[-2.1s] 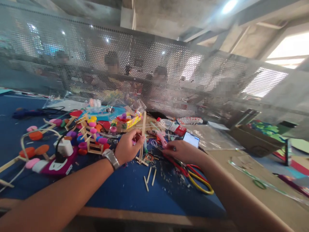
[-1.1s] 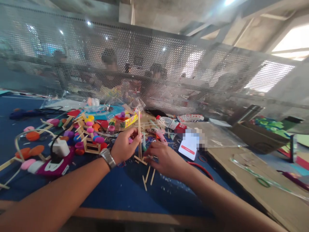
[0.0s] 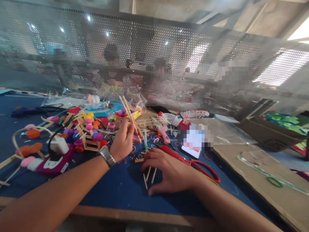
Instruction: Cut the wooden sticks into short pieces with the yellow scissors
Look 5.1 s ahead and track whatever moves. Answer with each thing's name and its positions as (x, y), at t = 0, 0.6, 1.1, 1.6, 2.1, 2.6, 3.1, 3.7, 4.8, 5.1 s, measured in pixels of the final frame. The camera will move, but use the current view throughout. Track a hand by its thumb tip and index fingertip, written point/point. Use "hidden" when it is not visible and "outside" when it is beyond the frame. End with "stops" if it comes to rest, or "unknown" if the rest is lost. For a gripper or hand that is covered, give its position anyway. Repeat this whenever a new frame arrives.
long wooden stick: (132, 119) (136, 117) (136, 117) (136, 121) (140, 121) (142, 123) (150, 129) (150, 134) (153, 133) (154, 129)
long wooden stick: (129, 118) (132, 117) (130, 118) (134, 124) (135, 120) (138, 122) (143, 124) (143, 126) (144, 126) (151, 126)
short wooden stick: (148, 174) (148, 174) (147, 175) (146, 175) (143, 152) (151, 146) (152, 148) (150, 156) hidden hidden
left hand: (137, 123)/(136, 127) (142, 129)/(140, 127) (141, 130)/(142, 128) (144, 131)/(141, 131) (145, 133)/(143, 136) (149, 138)/(147, 143) (156, 145)/(150, 147) (156, 148)/(149, 149) (159, 156)/(152, 152) (157, 156)/(150, 156)
right hand: (147, 196)/(142, 173) (147, 182)/(147, 169) (148, 172)/(147, 176) (146, 173)/(146, 175) (149, 159)/(141, 159) (153, 147)/(154, 151) (149, 150)/(152, 148) (147, 151)/(151, 145) (150, 145)/(148, 139) (148, 147)/(151, 146)

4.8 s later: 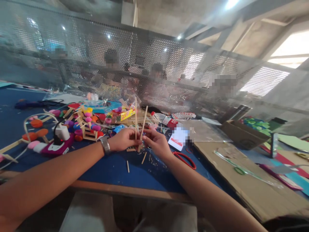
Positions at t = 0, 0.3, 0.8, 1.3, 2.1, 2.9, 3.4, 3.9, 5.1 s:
long wooden stick: (143, 126) (144, 124) (141, 123) (140, 122) (164, 117) (155, 120) (154, 121) (159, 123) (156, 129)
long wooden stick: (136, 121) (143, 121) (136, 118) (138, 118) (144, 126) (143, 143) (142, 144) hidden (140, 143)
left hand: (147, 145)/(141, 143) (146, 146)/(140, 146) (144, 144)/(140, 137) (145, 145)/(139, 135) (136, 130)/(135, 132) (146, 148)/(143, 145) (145, 146)/(143, 148) (142, 141)/(140, 143) (144, 134)/(143, 134)
right hand: (140, 136)/(140, 132) (139, 138)/(141, 139) (140, 137)/(142, 138) (138, 139)/(141, 139) (155, 123)/(158, 126) (149, 130)/(152, 130) (147, 132)/(150, 132) (146, 132)/(146, 134) (150, 129)/(151, 131)

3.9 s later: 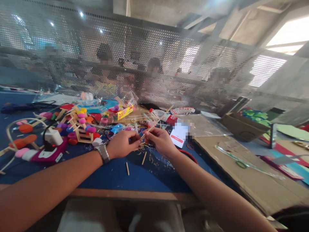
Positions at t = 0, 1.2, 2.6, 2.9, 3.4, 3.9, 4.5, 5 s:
long wooden stick: (157, 121) (155, 128) (156, 127) (154, 127) (156, 122) (152, 123) (149, 124) (149, 121)
left hand: (141, 141)/(139, 144) (142, 134)/(141, 134) (141, 137)/(139, 140) (141, 138)/(138, 141) (143, 144)/(141, 144) (142, 150)/(147, 147) (142, 157)/(147, 153) (144, 155)/(148, 151)
right hand: (144, 132)/(144, 134) (149, 129)/(150, 131) (146, 131)/(148, 132) (146, 131)/(148, 132) (146, 131)/(148, 135) (142, 136)/(146, 139) (139, 141)/(144, 143) (142, 139)/(143, 142)

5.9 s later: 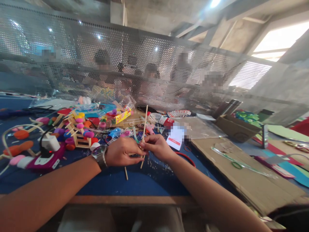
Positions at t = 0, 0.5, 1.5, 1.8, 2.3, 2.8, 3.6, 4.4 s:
long wooden stick: (145, 126) (148, 124) (142, 133) (141, 137) (142, 141) (142, 139) (147, 134) (154, 131)
left hand: (144, 159)/(146, 156) (140, 145)/(139, 145) (142, 157)/(136, 150) (136, 160)/(132, 154) (138, 159)/(132, 157) (138, 159)/(131, 157) (141, 150)/(137, 152) (143, 147)/(140, 145)
right hand: (140, 144)/(141, 147) (139, 142)/(142, 145) (133, 152)/(138, 153) (133, 153)/(137, 155) (134, 156)/(137, 156) (134, 154)/(137, 155) (137, 144)/(139, 146) (138, 140)/(139, 143)

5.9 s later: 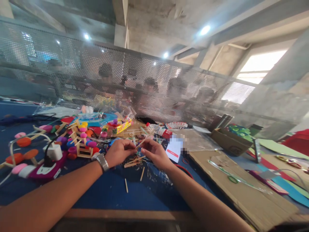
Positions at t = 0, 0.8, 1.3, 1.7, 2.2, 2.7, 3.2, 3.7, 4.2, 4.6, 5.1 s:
yellow and red handled scissors: (181, 170) (181, 170) (181, 170) (174, 172) (179, 160) (160, 149) (167, 158) (163, 159) (159, 162) (158, 165) (155, 166)
long wooden stick: (149, 135) (145, 135) (146, 134) (146, 134) (142, 131) (141, 132) (145, 135) (151, 140) (154, 142) stops
left hand: (138, 151)/(136, 152) (137, 148)/(136, 148) (138, 150)/(138, 148) (138, 150)/(137, 148) (140, 150)/(137, 148) (141, 151)/(136, 149) (143, 155)/(138, 154) (146, 162)/(143, 160) (147, 165)/(144, 163) (148, 166)/(145, 164) (149, 167)/(146, 164)
right hand: (139, 150)/(138, 145) (175, 175)/(167, 167) (175, 171)/(167, 167) (178, 173)/(171, 163) (182, 163)/(178, 152) (162, 154)/(150, 152) (169, 163)/(157, 159) (163, 165)/(153, 163) (163, 168)/(152, 166) (160, 171)/(150, 164) (158, 172)/(150, 165)

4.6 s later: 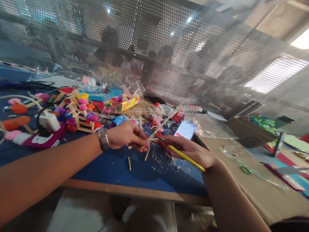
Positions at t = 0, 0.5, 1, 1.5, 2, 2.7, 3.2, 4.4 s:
yellow and red handled scissors: (171, 148) (169, 148) (169, 148) (169, 146) (168, 145) (168, 145) (171, 137) (157, 140)
long wooden stick: (165, 121) (164, 122) (164, 121) (165, 119) (164, 119) (164, 119) (168, 115) (149, 121)
left hand: (153, 147)/(149, 144) (154, 147)/(150, 144) (153, 147)/(151, 144) (154, 145)/(149, 142) (155, 144)/(149, 140) (155, 144)/(149, 141) (145, 145)/(145, 143) (145, 125)/(144, 129)
right hand: (167, 152)/(154, 145) (163, 153)/(154, 145) (163, 154)/(153, 145) (163, 152)/(153, 143) (162, 150)/(154, 145) (162, 150)/(154, 143) (167, 141)/(158, 135) (147, 145)/(149, 140)

